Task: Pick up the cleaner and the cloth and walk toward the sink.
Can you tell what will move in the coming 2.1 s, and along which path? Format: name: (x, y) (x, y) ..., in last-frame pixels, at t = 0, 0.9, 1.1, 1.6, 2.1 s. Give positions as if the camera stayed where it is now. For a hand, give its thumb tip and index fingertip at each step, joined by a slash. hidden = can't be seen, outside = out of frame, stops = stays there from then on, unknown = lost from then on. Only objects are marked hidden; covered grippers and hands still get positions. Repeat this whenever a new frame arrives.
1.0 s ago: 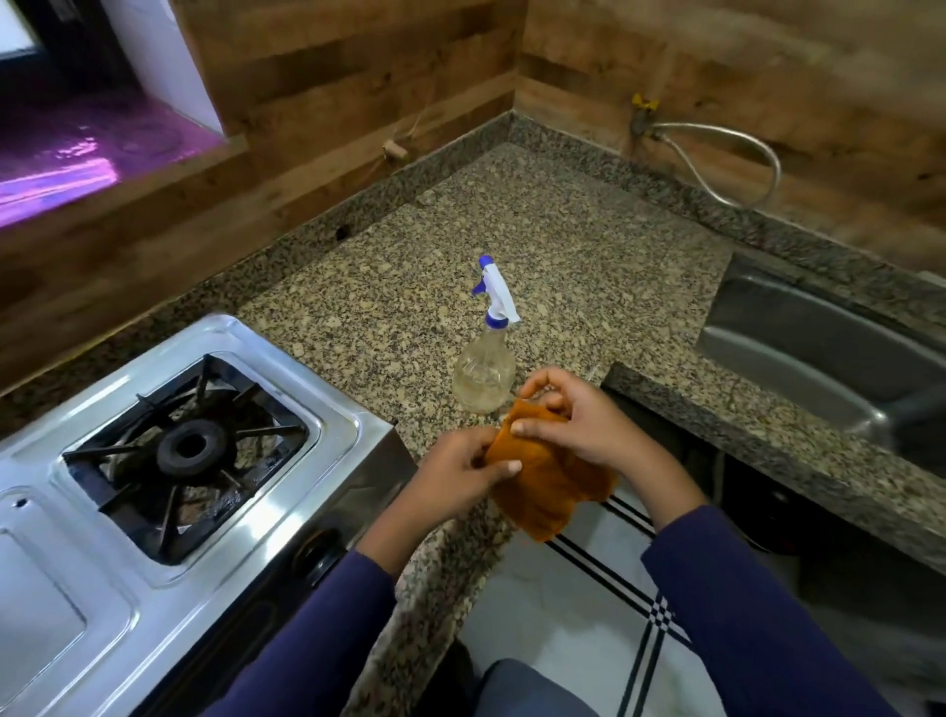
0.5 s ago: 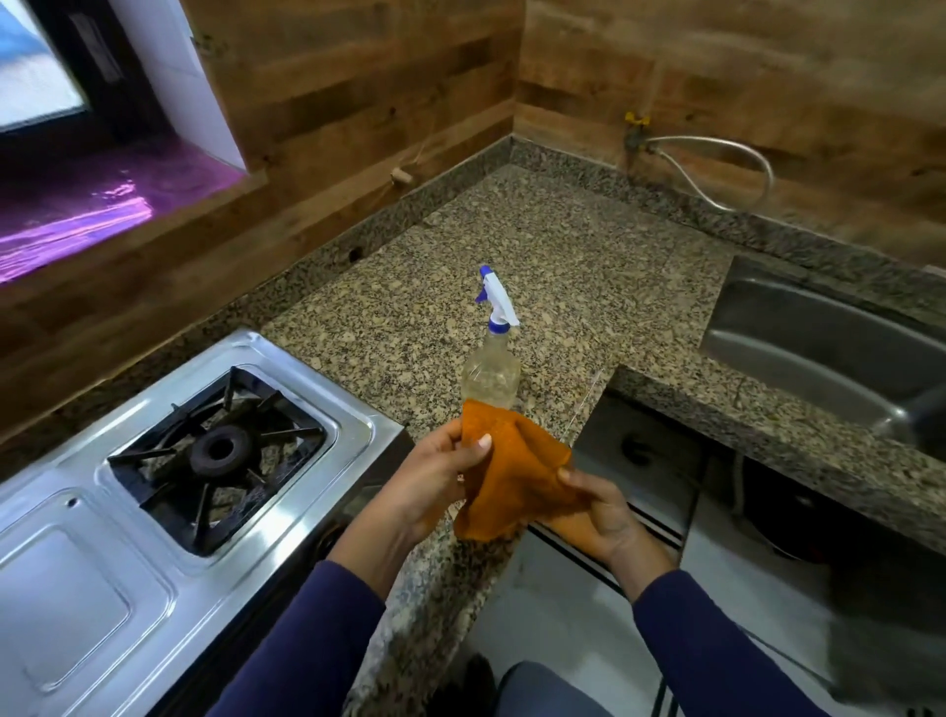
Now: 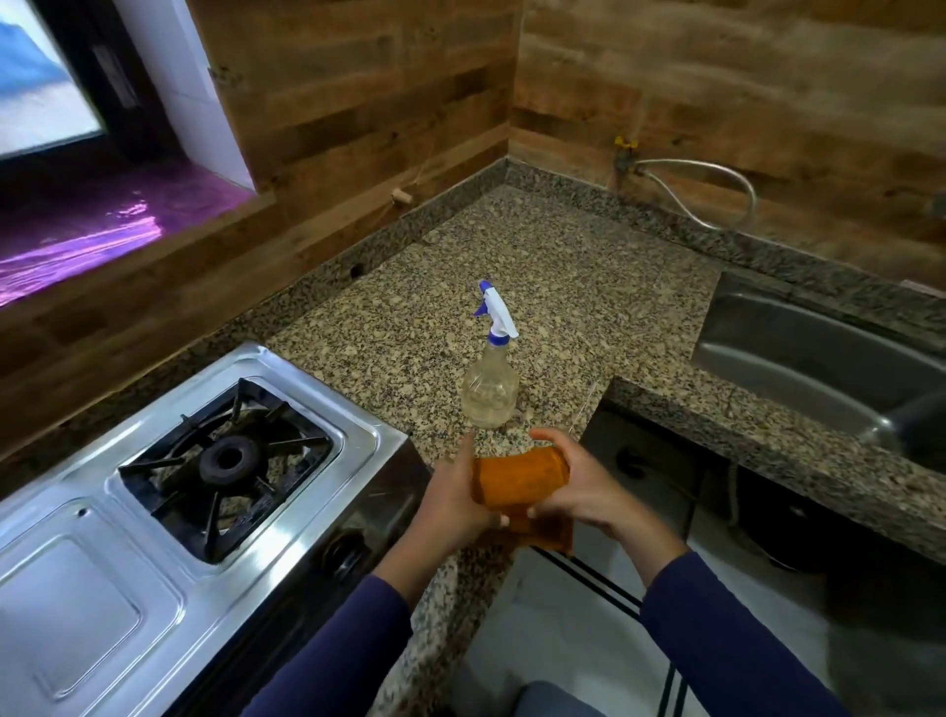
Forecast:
orange cloth: (522, 492) (466, 436) (497, 421) (802, 402) (834, 450)
clear spray bottle with white and blue nozzle: (492, 370) (502, 367) (568, 370) (924, 408) outside
left hand: (512, 520)/(470, 429) (460, 421)/(456, 425) (495, 411)/(487, 408) (799, 399)/(788, 391) (826, 467)/(805, 460)
right hand: (529, 513)/(524, 435) (494, 339)/(499, 329) (570, 339)/(575, 333) (906, 387)/(914, 380) outside

